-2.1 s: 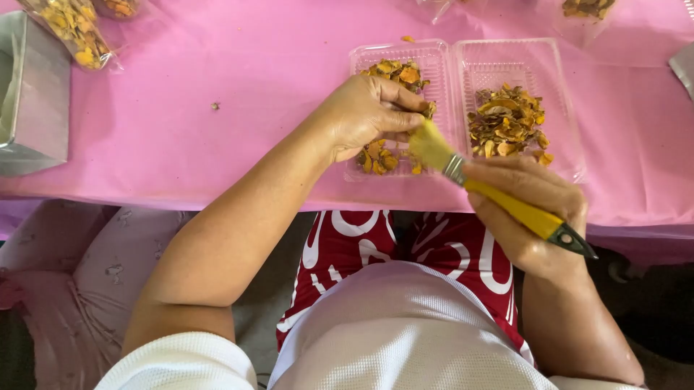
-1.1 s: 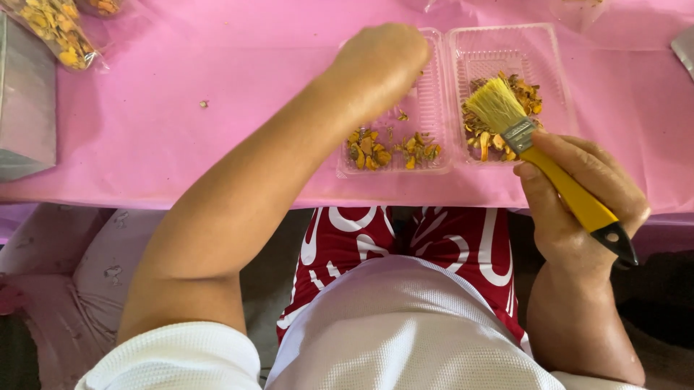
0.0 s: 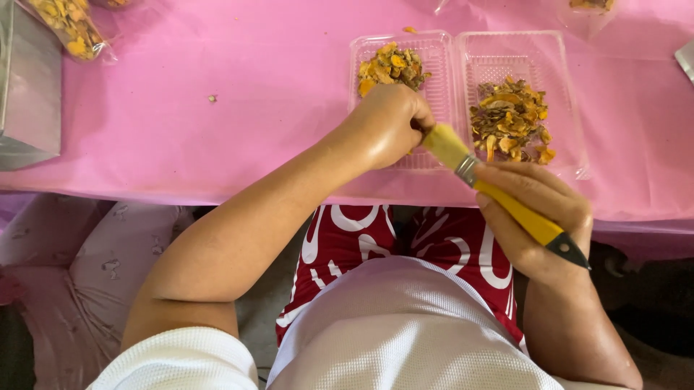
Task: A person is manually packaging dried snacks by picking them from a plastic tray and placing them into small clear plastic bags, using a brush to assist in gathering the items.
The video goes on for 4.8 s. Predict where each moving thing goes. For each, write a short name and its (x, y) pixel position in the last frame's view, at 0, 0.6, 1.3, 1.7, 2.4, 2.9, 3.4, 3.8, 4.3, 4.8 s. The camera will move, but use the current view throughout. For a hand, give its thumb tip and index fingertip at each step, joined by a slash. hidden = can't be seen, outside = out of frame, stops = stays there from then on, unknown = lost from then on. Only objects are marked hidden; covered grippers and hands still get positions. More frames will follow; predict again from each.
yellow-handled paintbrush: (505, 198) (503, 206) (529, 179) (547, 179) (538, 181) (526, 187) (523, 190) (510, 187) (524, 181) (545, 180)
left hand: (419, 139)/(437, 144) (430, 132)/(441, 124) (435, 119)/(444, 108) (408, 36)/(428, 43) (375, 140)/(419, 146) (366, 137)/(403, 138) (373, 134)/(394, 151) (416, 134)/(399, 155) (430, 130)/(432, 136) (420, 38)/(409, 53)
right hand: (480, 194)/(477, 170) (476, 198)/(474, 177) (503, 173)/(518, 144) (518, 172)/(536, 146) (511, 175)/(531, 151) (500, 182)/(516, 157) (497, 181)/(509, 157) (484, 184)/(497, 155) (498, 174)/(514, 150) (516, 169)/(535, 148)

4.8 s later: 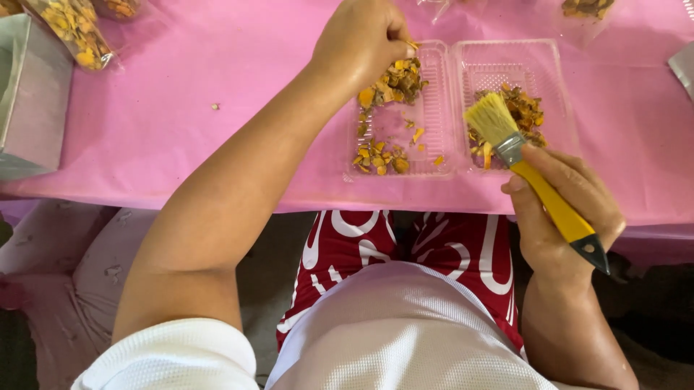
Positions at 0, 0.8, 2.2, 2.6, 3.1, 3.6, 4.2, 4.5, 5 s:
yellow-handled paintbrush: (538, 183) (530, 186) (476, 205) (491, 209) (532, 199) (478, 177) (471, 177) stops
left hand: (416, 48)/(405, 61) (365, 148)/(396, 147) (408, 140)/(416, 133) (420, 123)/(425, 115) (410, 54)/(432, 59) (372, 135)/(366, 146) (401, 138)/(401, 149) (410, 139)/(414, 155) (389, 164)/(421, 171)
right hand: (510, 173)/(527, 152) (505, 176)/(519, 156) (456, 201)/(454, 179) (469, 201)/(465, 182) (509, 190)/(517, 169) (472, 176)/(462, 163) (466, 172)/(453, 159) stops

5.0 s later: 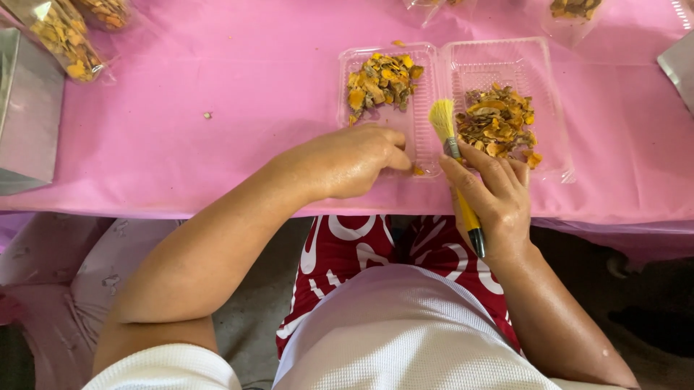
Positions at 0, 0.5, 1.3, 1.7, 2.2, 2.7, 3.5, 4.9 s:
yellow-handled paintbrush: (460, 179) (461, 179) (460, 177) (461, 177) (460, 178) (460, 177) (493, 186) (505, 200)
left hand: (380, 167)/(413, 174) (362, 160)/(391, 159) (357, 172)/(371, 171) (375, 169)/(383, 161) (394, 165)/(395, 170) (380, 165)/(384, 173) (395, 144)/(406, 132) (389, 66)/(365, 70)
right hand: (456, 172)/(443, 159) (453, 172)/(442, 158) (453, 173)/(442, 158) (454, 172)/(443, 158) (453, 172)/(443, 157) (454, 173)/(444, 158) (479, 190)/(482, 161) (488, 192)/(481, 174)

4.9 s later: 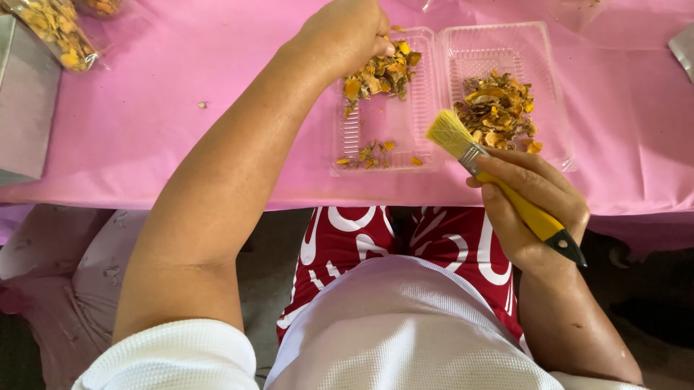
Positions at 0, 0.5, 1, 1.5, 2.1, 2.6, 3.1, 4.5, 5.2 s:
yellow-handled paintbrush: (504, 190) (504, 189) (498, 192) (487, 183) (502, 174) (501, 180) (509, 186) (506, 190) (452, 182)
left hand: (389, 52)/(363, 57) (367, 147)/(358, 115) (321, 154)/(346, 157) (380, 132)/(387, 141) (394, 82)/(398, 79) (339, 57)/(372, 69) (333, 69)/(347, 76) (406, 172)/(415, 179) (335, 178)/(350, 198)
right hand: (487, 181)/(481, 163) (486, 182)/(481, 162) (480, 185)/(476, 165) (472, 177)/(464, 157) (486, 170)/(483, 147) (486, 176)/(482, 159) (493, 181)/(490, 162) (489, 183)/(489, 165) (438, 176)/(429, 165)

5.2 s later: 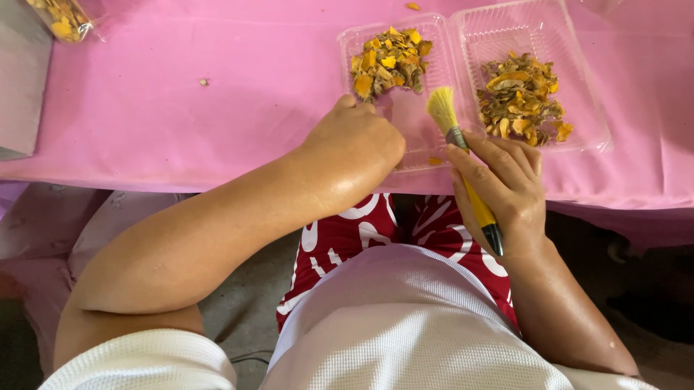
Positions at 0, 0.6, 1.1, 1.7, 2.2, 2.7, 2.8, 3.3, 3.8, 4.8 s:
yellow-handled paintbrush: (468, 171) (468, 171) (503, 168) (498, 173) (507, 150) (560, 74) (556, 89) stops
left hand: (345, 164)/(361, 185) (359, 165)/(371, 183) (390, 123)/(401, 122) (389, 23)/(396, 20) (407, 22)/(392, 21) (362, 5)/outside (357, 19)/outside (354, 31)/(366, 5) outside (501, 14)/outside
right hand: (455, 164)/(448, 152) (450, 161)/(445, 150) (476, 161)/(473, 142) (466, 169)/(459, 148) (466, 153)/(463, 133) (572, 104)/(520, 65) (669, 68)/(608, 35) outside unknown

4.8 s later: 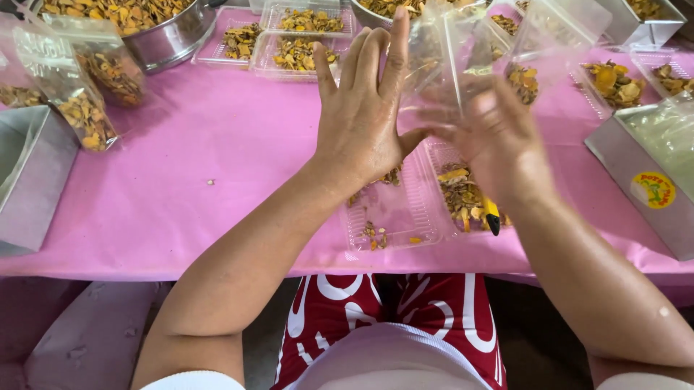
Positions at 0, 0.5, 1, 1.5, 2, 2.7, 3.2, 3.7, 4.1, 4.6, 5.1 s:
small clear zip bag: (455, 76) (466, 105) (473, 136) (448, 138) (428, 132) (295, 152) (320, 153) (367, 135) (318, 126) (363, 158) (367, 187)
left hand: (441, 133)/(399, 21) (451, 190)/(420, 48) (475, 207)/(450, 61) (462, 170)/(439, 83) (437, 163)/(402, 83) (349, 169)/(325, 127) (379, 153)/(350, 114) (391, 157)/(353, 95) (339, 132)/(300, 60) (359, 176)/(366, 84) (354, 232)/(403, 137)
right hand: (465, 98)/(446, 93) (471, 115)/(478, 107) (492, 152)/(481, 148) (474, 131)/(481, 132) (431, 118)/(429, 113) (383, 156)/(370, 154) (378, 140)/(376, 117) (376, 122)/(375, 107) (412, 95)/(420, 78) (384, 111)/(399, 119) (389, 117)/(399, 133)

